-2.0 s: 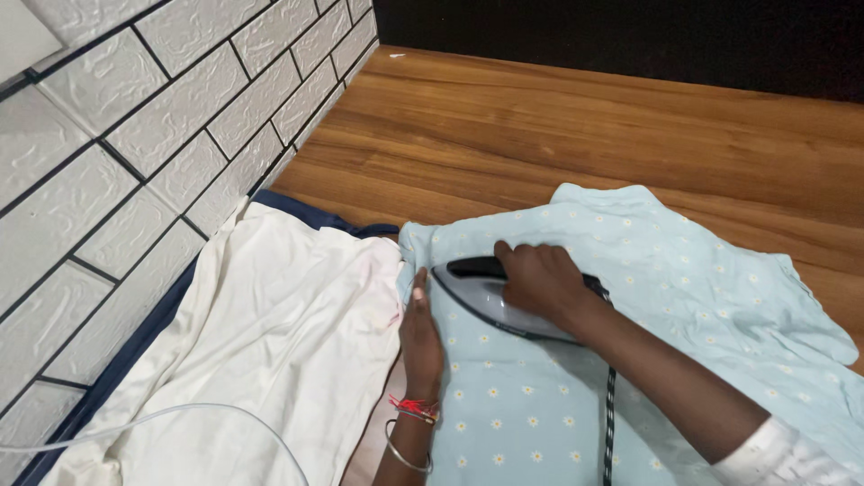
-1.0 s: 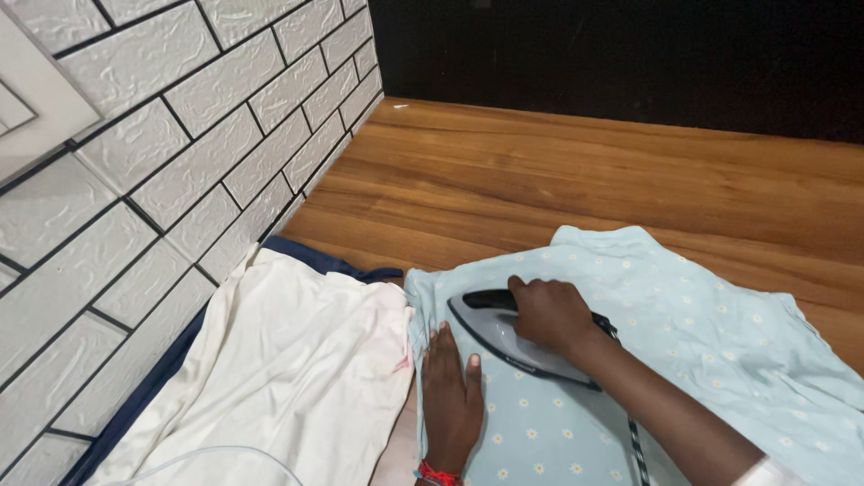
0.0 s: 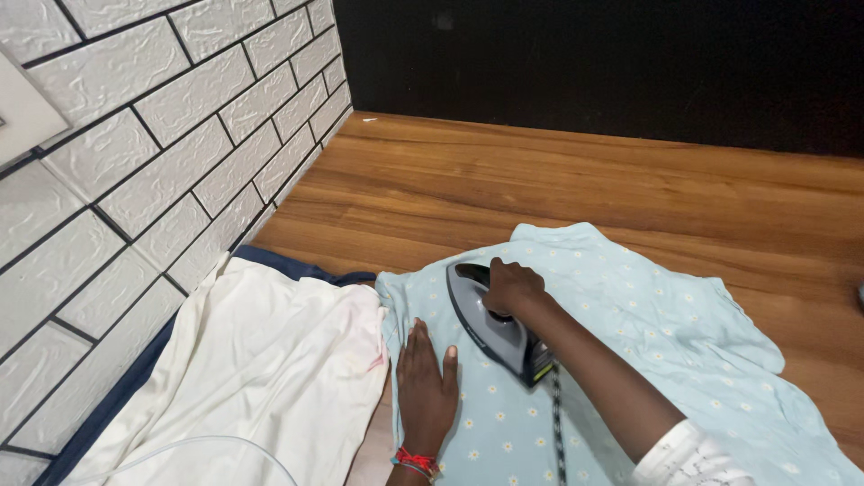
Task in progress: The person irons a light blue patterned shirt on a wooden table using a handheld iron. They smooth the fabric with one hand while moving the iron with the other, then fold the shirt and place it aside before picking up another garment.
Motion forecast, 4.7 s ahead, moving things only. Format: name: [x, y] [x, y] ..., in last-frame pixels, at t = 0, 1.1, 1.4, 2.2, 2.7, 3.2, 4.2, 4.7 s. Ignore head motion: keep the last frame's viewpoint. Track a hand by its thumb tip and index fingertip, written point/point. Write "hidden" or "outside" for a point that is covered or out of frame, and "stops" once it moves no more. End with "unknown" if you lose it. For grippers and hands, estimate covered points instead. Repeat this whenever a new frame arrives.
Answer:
black and grey iron: [497, 320] [550, 482] [550, 482] [594, 482] [580, 419] [619, 396] [648, 381] [699, 398]
left hand: [452, 351]/[420, 323] [465, 442]/[439, 397] [459, 453]/[429, 413] [520, 345]/[502, 326] [518, 358]/[493, 329] [574, 399]/[539, 347] [573, 410]/[535, 354] [568, 402]/[529, 348]
right hand: [490, 301]/[499, 277] outside/[624, 447] outside/[582, 435] [574, 449]/[557, 363] [563, 407]/[538, 338] [602, 387]/[574, 319] [625, 370]/[608, 311] [683, 375]/[671, 308]

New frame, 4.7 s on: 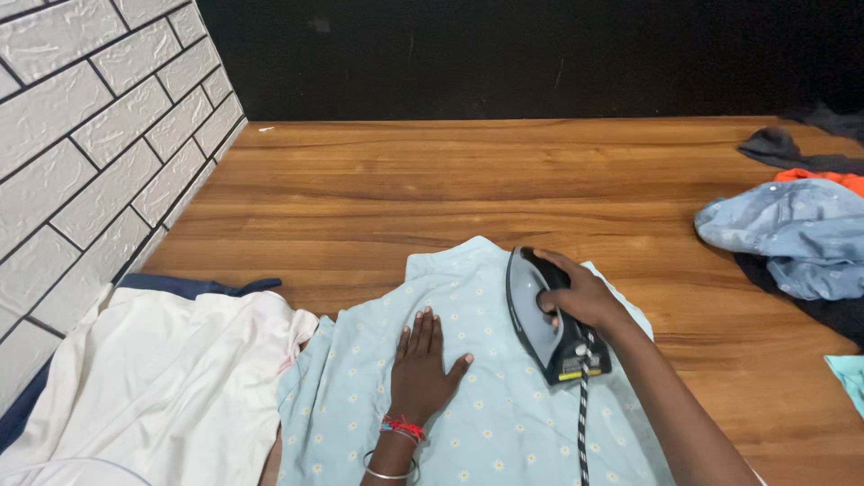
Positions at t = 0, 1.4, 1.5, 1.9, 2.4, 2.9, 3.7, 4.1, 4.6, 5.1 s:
black and grey iron: [553, 320] [548, 303] [539, 325] [500, 370] [500, 370] [497, 375] [532, 300] [511, 328] [507, 331] [540, 314]
light blue daisy-patterned shirt: [473, 374] [473, 374] [473, 374] [463, 373] [460, 353] stops
left hand: [468, 354]/[431, 315] [496, 330]/[464, 299] [491, 336]/[461, 301] [437, 345]/[410, 325] [442, 339]/[426, 313] [441, 320]/[433, 297] [466, 327]/[432, 301] [441, 312]/[426, 299] [472, 325]/[451, 302] [487, 333]/[450, 302]
right hand: [546, 307]/[535, 255] [537, 294]/[535, 250] [523, 307]/[525, 258] [549, 294]/[553, 281] [560, 301]/[582, 280] [463, 343]/[479, 304] [536, 277]/[527, 253] [522, 312]/[507, 277] [512, 313]/[499, 279] [541, 296]/[531, 265]

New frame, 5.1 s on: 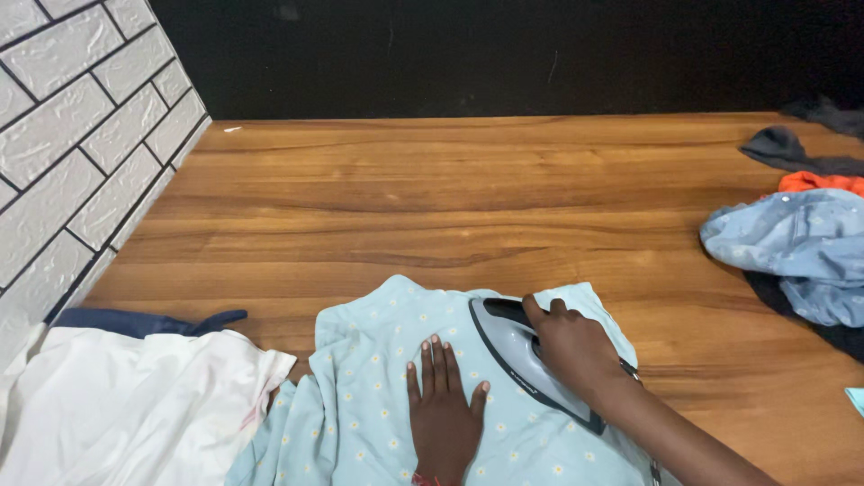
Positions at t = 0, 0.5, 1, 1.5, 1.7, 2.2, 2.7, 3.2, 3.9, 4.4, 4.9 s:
black and grey iron: [547, 360] [556, 387] [545, 424] [580, 417] [596, 389] [602, 362] [541, 480] [543, 449] [559, 454] outside outside
left hand: [485, 380]/[441, 344] [465, 363]/[440, 336] [483, 382]/[460, 344] [498, 394]/[461, 348] [495, 395]/[459, 348] [489, 391]/[453, 346] [438, 380]/[446, 353] [466, 381]/[451, 338] [463, 382]/[445, 337] [466, 379]/[442, 336] outside/[456, 454]
right hand: [546, 336]/[533, 299] [565, 367]/[548, 323] [544, 402]/[527, 356] [584, 395]/[572, 345] [597, 368]/[592, 326] [595, 327]/[605, 303] [539, 448]/[492, 392] [566, 436]/[525, 410] [579, 442]/[549, 414] outside outside/[491, 469]

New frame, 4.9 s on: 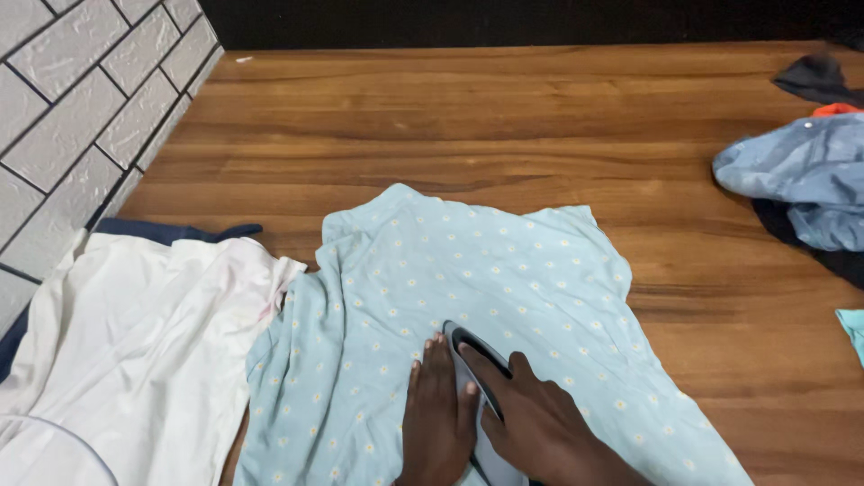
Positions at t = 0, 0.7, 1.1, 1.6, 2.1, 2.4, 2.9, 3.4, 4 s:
black and grey iron: [497, 412] [508, 374] [535, 387] [639, 443] [499, 415] [504, 386] [550, 395] [613, 357] [472, 436]
left hand: [471, 379]/[440, 338] [463, 335]/[439, 292] [473, 359]/[429, 299] [468, 362]/[427, 304] [440, 375]/[419, 336] [442, 372]/[417, 332] [444, 374]/[413, 333] [449, 390]/[426, 342] [423, 363]/[423, 334]
right hand: [487, 413]/[468, 345] [493, 358]/[472, 294] [520, 369]/[504, 306] [625, 425]/[611, 343] [492, 412]/[468, 340] [495, 371]/[476, 307] [532, 366]/[518, 301] [604, 327]/[598, 271] [449, 413]/[448, 345]

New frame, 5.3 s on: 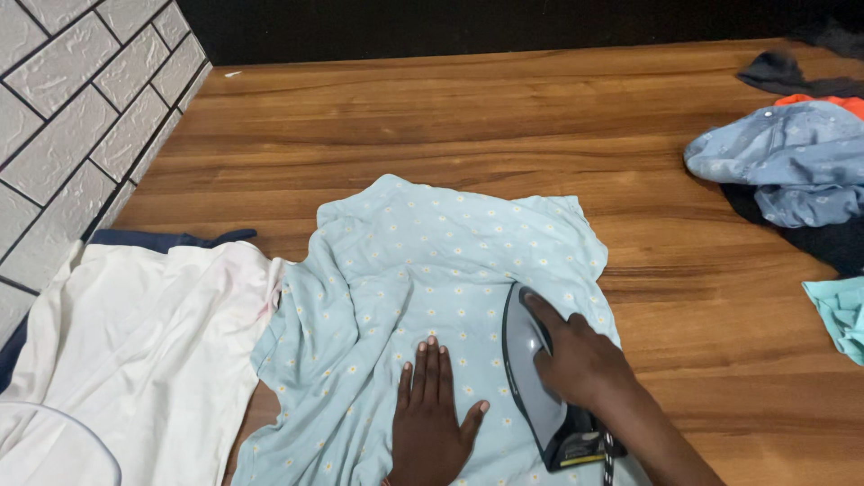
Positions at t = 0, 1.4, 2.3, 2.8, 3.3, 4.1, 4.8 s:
black and grey iron: [553, 378] [512, 326] [648, 354] [645, 372] stops
light blue daisy-patterned shirt: [439, 337] [439, 337] [452, 328] [508, 325] [451, 309] outside [158, 343]
left hand: [483, 400]/[437, 349] [464, 356]/[436, 316] [344, 355]/[331, 336] [408, 329]/[401, 297] [266, 338]/[296, 320] outside [106, 230]/[71, 197]
right hand: [540, 357]/[532, 293] [500, 310]/[488, 253] [603, 307]/[610, 253] [502, 307]/[493, 304] [509, 226]/[498, 231] [153, 342]/[135, 348] [301, 235]/[315, 229]

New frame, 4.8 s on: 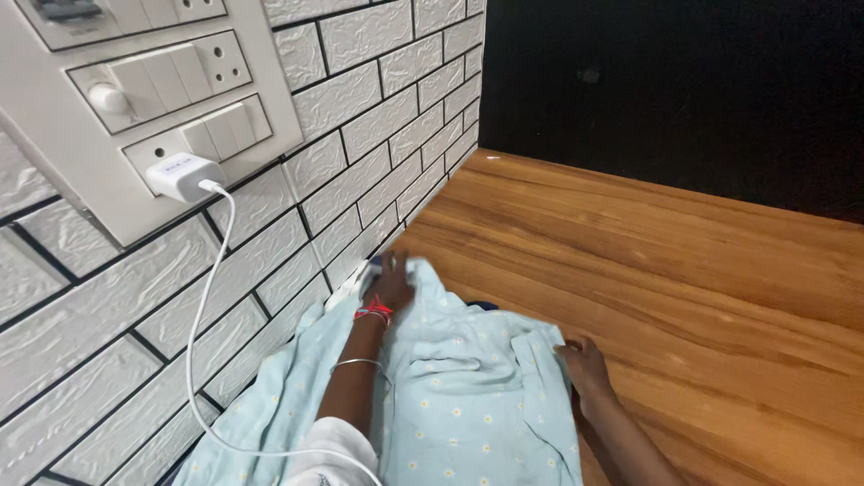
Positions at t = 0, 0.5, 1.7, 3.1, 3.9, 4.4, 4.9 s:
light blue daisy-patterned shirt: [419, 392] [403, 399] [397, 349] stops
left hand: [407, 274]/[398, 242] [363, 314]/[351, 295] [500, 388]/[483, 349] outside outside outside outside
right hand: [554, 341]/[561, 337] [455, 350]/[473, 319] [502, 385]/[509, 349] [456, 418]/[484, 378] outside outside outside

